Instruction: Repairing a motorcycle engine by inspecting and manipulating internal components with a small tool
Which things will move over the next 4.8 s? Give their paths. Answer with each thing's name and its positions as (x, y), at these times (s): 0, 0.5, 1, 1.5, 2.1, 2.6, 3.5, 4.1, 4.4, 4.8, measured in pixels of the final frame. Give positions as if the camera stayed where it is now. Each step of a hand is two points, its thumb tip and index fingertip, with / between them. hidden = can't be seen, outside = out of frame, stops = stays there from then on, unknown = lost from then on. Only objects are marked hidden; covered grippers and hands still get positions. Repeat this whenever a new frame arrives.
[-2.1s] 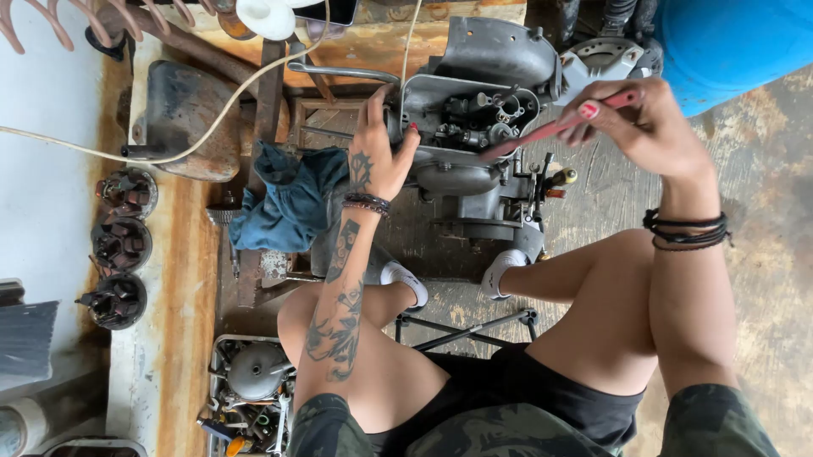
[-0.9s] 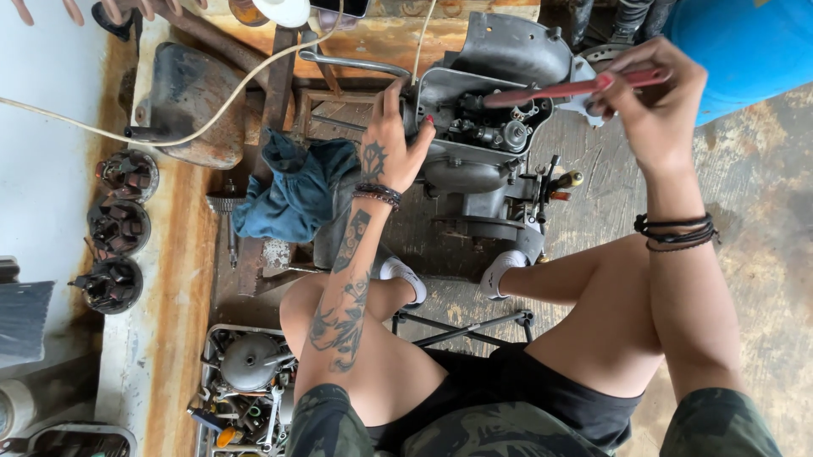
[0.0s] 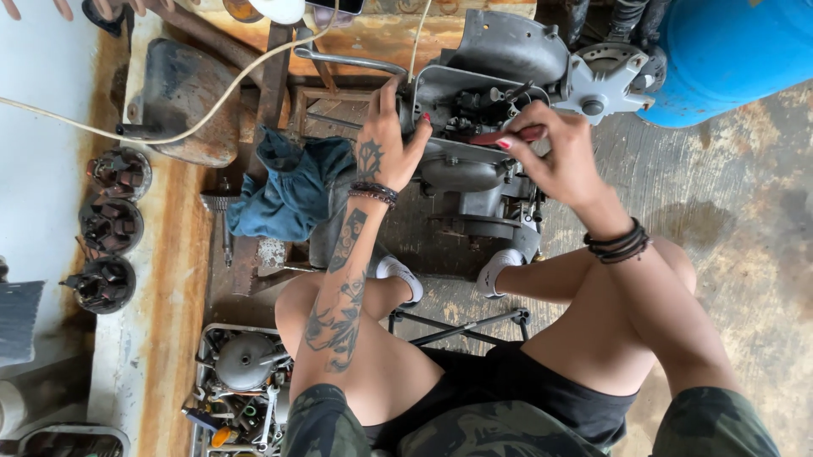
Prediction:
red-handled wire brush: (506, 137) (498, 131) (499, 128) (505, 126) (503, 116) (483, 124) (507, 115) (484, 113) (493, 119) (533, 106)
left hand: (423, 119)/(404, 80) (422, 120)/(404, 79) (423, 119)/(406, 78) (420, 119)/(404, 78) (396, 97)/(410, 106) (395, 96)/(410, 108) (396, 97)/(398, 99) stops
right hand: (501, 138)/(510, 129) (479, 134)/(498, 136) (511, 109)/(514, 130) (507, 104)/(522, 130) (503, 104)/(506, 108) (490, 110)/(490, 120) (520, 88)/(520, 118) (502, 87)/(499, 112) (507, 115)/(512, 114) (586, 60)/(558, 92)

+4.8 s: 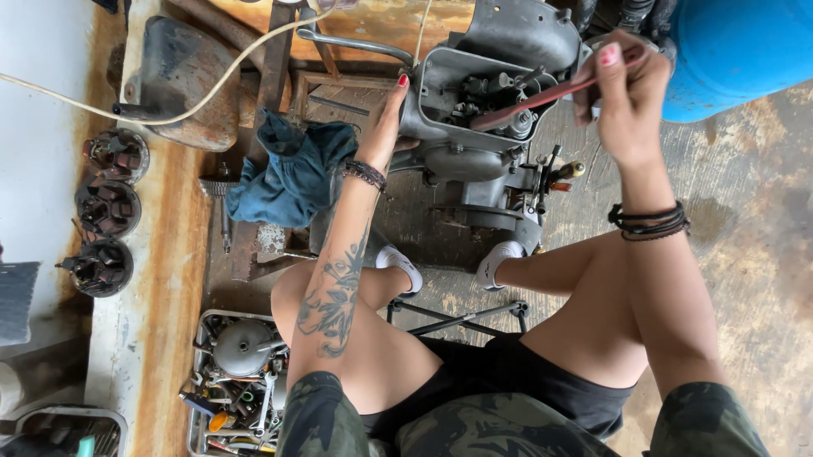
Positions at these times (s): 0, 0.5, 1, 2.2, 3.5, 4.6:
red-handled wire brush: (549, 95) (564, 111) (573, 144) (498, 197) (600, 248) hidden
left hand: (402, 80)/(411, 85) (403, 79)/(409, 86) (464, 106)/(419, 50) (467, 133)/(437, 45) (481, 138)/(448, 45) (461, 148)/(438, 48)
right hand: (607, 47)/(574, 81) (600, 78)/(580, 96) (607, 141)/(605, 130) (494, 221)/(492, 211) (588, 254)/(589, 246) outside

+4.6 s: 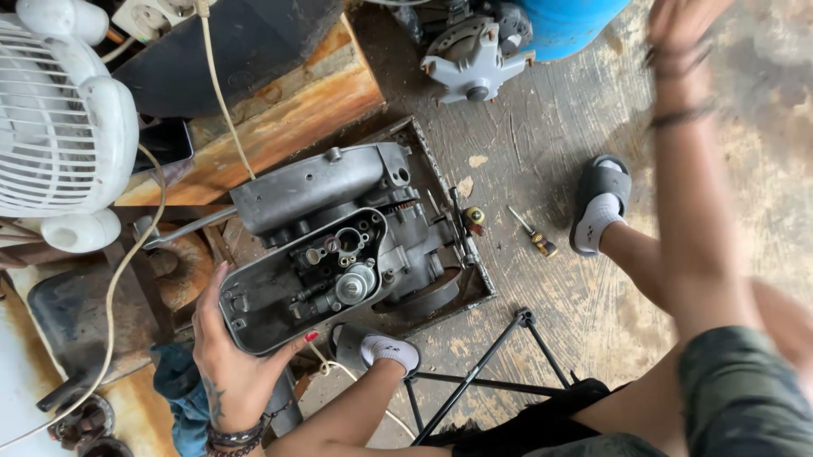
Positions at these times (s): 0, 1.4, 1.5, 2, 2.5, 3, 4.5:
red-handled wire brush: hidden (549, 198) (549, 188) (608, 120) (529, 168) (499, 210) (522, 214)
yellow and black screwdriver: (535, 235) (534, 202) (534, 192) (590, 138) (530, 179) (524, 220) (550, 213)
small red-handled screwdriver: (475, 231) (475, 231) (475, 231) (475, 231) (475, 231) (475, 231) (515, 244)
left hand: (312, 329)/(218, 267) (314, 332)/(211, 265) (312, 329)/(212, 264) (310, 317)/(209, 265) (311, 307)/(212, 275) (316, 317)/(215, 281) (314, 318)/(214, 283)
right hand: (677, 22)/(737, 0) (529, 202)/(531, 211) (526, 191)/(529, 197) (560, 157)/(596, 143) (506, 205)/(543, 189) (517, 244)/(522, 221) (535, 239)/(538, 223)

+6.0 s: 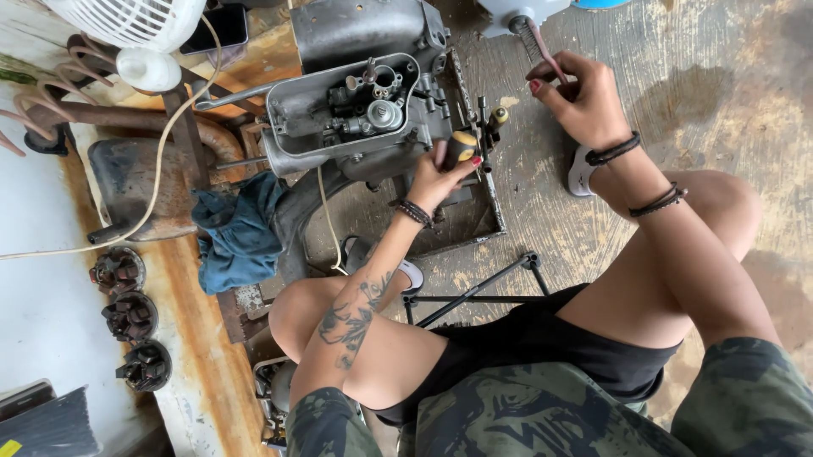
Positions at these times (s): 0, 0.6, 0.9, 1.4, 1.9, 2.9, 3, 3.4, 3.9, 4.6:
red-handled wire brush: (546, 56) (516, 77) (495, 92) (492, 97) (490, 95) (542, 44) (551, 41) (577, 32) (496, 105) (539, 58)
yellow and black screwdriver: (461, 147) (440, 147) (443, 148) (449, 151) (443, 146) (445, 148) (443, 146) (443, 141) (459, 132) (466, 123)
dark screwdriver with yellow cap: (497, 119) (497, 119) (497, 119) (497, 119) (495, 120) (522, 81) (530, 74) (545, 112) (478, 150) (459, 152)
small red-handled screwdriver: (441, 154) (425, 154) (428, 156) (434, 157) (433, 158) (436, 159) (435, 159) (431, 153) (449, 159) (443, 167)
left hand: (476, 164)/(467, 154) (461, 154)/(450, 151) (466, 155)/(452, 160) (468, 155)/(454, 170) (464, 144)/(466, 152) (459, 158)/(460, 165) (459, 158)/(461, 162) (455, 160)/(462, 151) (487, 164)/(480, 148) (487, 169)/(478, 143)
right hand: (535, 82)/(532, 81) (531, 88)/(529, 90) (506, 95)/(511, 97) (501, 99)/(507, 106) (499, 112)/(504, 101) (530, 51)/(557, 36) (544, 41)/(570, 31) (547, 60)/(554, 55) (462, 148)/(494, 128) (510, 89)/(512, 85)

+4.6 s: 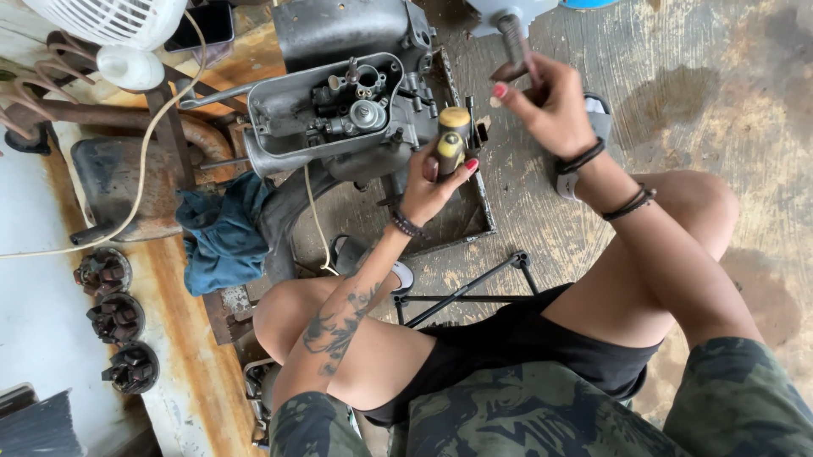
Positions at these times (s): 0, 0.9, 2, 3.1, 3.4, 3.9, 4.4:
red-handled wire brush: (525, 58) (499, 130) (526, 110) (496, 227) (480, 234) (477, 236) (484, 253)
yellow and black screwdriver: (453, 123) outside hidden (406, 183) (400, 178) (392, 173) (361, 179)
dark screwdriver with yellow cap: (447, 152) outside hidden (417, 213) (412, 206) (411, 196) (381, 201)
metal T-handle socket wrench: (471, 122) (478, 131) (504, 100) (479, 273) (448, 220) (446, 228) (445, 301)
left hand: (475, 169)/(466, 143) outside (213, 431)/(182, 428) (394, 191)/(441, 179) (450, 222)/(418, 174) (451, 209)/(400, 179) (389, 194)/(396, 170)
right hand: (496, 89)/(498, 85) (477, 143)/(499, 161) (510, 131)/(506, 138) (501, 254)/(514, 278) (477, 259)/(497, 282) (473, 255)/(468, 281) (468, 281)/(461, 290)

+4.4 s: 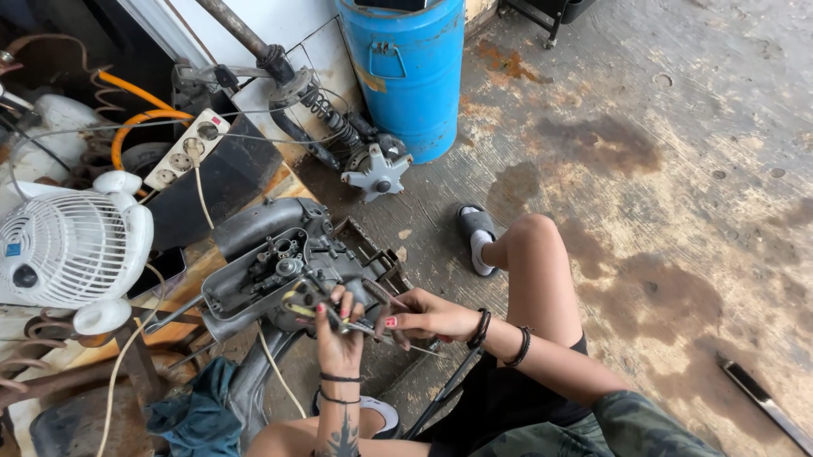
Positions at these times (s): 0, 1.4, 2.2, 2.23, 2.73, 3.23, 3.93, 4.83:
red-handled wire brush: (386, 297) (452, 352) hidden hidden hidden hidden (301, 205) (275, 205)
yellow and black screwdriver: (302, 305) outside outside outside outside outside hidden hidden
dark screwdriver with yellow cap: (324, 315) outside outside outside outside outside hidden hidden
metal T-handle socket wrench: (362, 329) outside outside outside outside outside hidden hidden
left hand: (324, 303)/(326, 287) outside outside outside outside outside outside (257, 237)/(218, 210)
right hand: (382, 319)/(386, 333) (451, 367)/(454, 366) outside outside outside outside (309, 207)/(310, 207) (279, 205)/(287, 202)

